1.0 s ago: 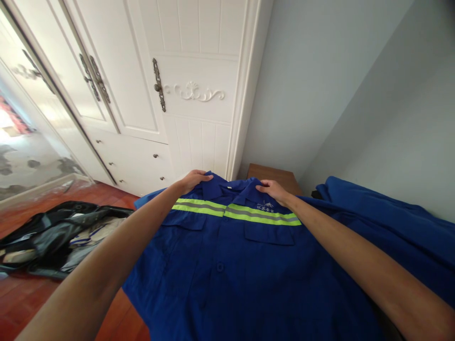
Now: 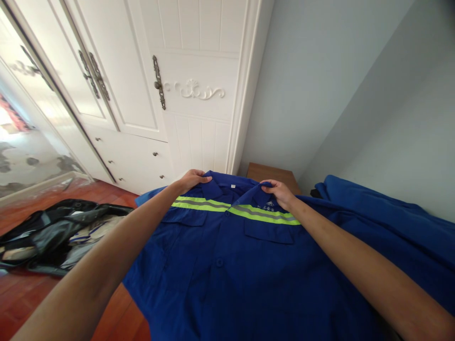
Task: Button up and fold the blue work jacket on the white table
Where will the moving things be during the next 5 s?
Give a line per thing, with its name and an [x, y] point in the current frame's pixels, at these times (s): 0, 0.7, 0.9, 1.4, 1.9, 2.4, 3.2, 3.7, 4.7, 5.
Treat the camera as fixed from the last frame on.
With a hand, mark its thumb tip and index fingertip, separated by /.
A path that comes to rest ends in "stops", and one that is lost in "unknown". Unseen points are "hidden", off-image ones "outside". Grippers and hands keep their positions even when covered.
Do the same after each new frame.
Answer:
blue work jacket with reflective stripes: [238, 258] [239, 255] [239, 254] [237, 256] [239, 255] [238, 251] [241, 271] [241, 267] [244, 287] [249, 311]
left hand: [214, 179]/[209, 182] [214, 174]/[209, 170] [224, 195]/[225, 185] [224, 198]/[229, 192] [231, 208]/[231, 195] [231, 205]/[232, 193] [248, 228]/[242, 207] [247, 225]/[242, 207] [234, 278]/[234, 241] [242, 268]/[235, 246]
right hand: [259, 189]/[259, 183] [257, 181]/[260, 181] [255, 190]/[249, 180] [234, 189]/[228, 188] [249, 181]/[248, 175] [257, 187]/[260, 181] [382, 261]/[381, 218] outside outside [323, 254]/[324, 237]

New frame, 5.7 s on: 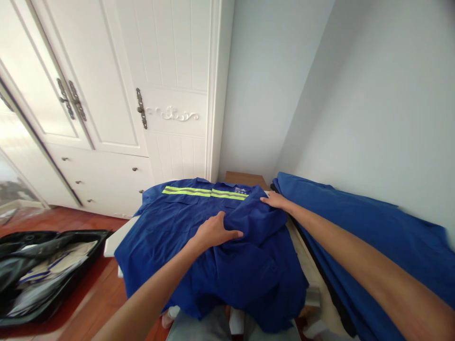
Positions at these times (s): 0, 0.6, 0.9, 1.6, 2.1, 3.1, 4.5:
left hand: [242, 234]/[227, 219] [244, 286]/[218, 260] [236, 289]/[212, 286] [180, 307]/[174, 293] [211, 282]/[205, 267] [245, 235]/[245, 232] [158, 299]/[140, 312]

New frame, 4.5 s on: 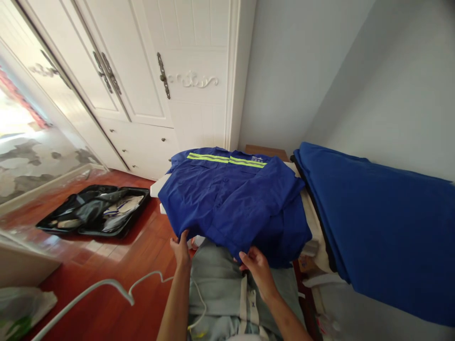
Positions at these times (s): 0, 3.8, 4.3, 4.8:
blue work jacket with reflective stripes: [231, 201] [227, 192] [235, 193] [240, 200]
left hand: [187, 228]/[176, 235] [124, 125]/[129, 126] [223, 169]/[236, 159] [195, 176]/[187, 164]
right hand: [240, 253]/[241, 253] [234, 195]/[228, 185] [249, 172]/[248, 171] [294, 168]/[283, 171]

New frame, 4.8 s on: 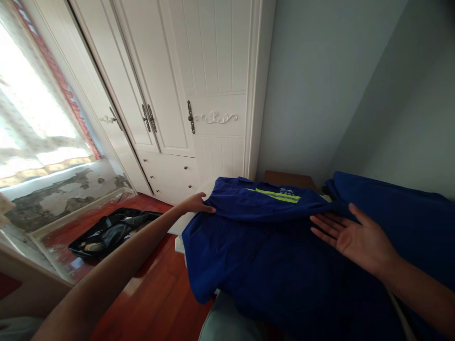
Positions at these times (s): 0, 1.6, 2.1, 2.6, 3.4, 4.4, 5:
blue work jacket with reflective stripes: [267, 246] [264, 248] [258, 241] [249, 229] stops
left hand: [215, 211]/[207, 196] [203, 204]/[198, 207] [198, 208]/[193, 212] [193, 204]/[186, 212] [191, 206]/[192, 207] [202, 207]/[200, 197] [202, 209]/[198, 199]

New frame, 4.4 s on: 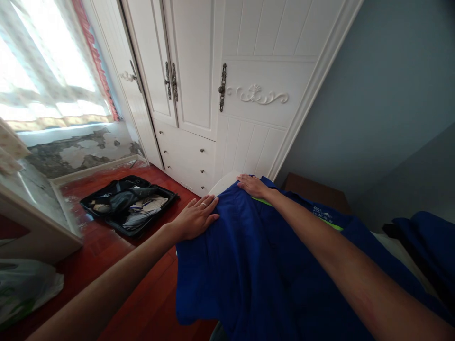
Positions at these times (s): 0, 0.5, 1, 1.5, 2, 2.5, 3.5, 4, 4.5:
blue work jacket with reflective stripes: [277, 260] [279, 261] [284, 271] [292, 295] [297, 309] [285, 303] [281, 302] [275, 275] [283, 292]
left hand: [219, 216]/[217, 198] [219, 219]/[215, 199] [219, 218]/[215, 200] [214, 209]/[210, 196] [213, 236]/[200, 222] unknown
right hand: [238, 184]/[237, 178] [239, 181]/[243, 171] [249, 186]/[255, 181] [271, 261]/[261, 225] [274, 285]/[279, 254] [279, 285]/[274, 247] outside/[298, 295] outside outside

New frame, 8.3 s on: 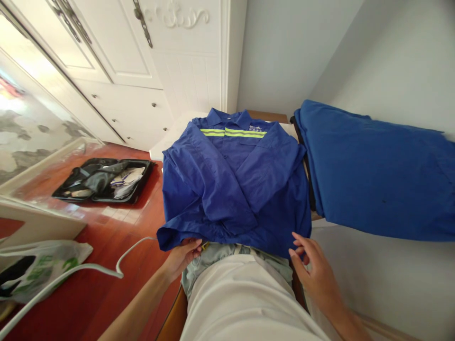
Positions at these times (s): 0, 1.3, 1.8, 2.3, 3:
blue work jacket with reflective stripes: hidden hidden [221, 131] [236, 144] [237, 143]

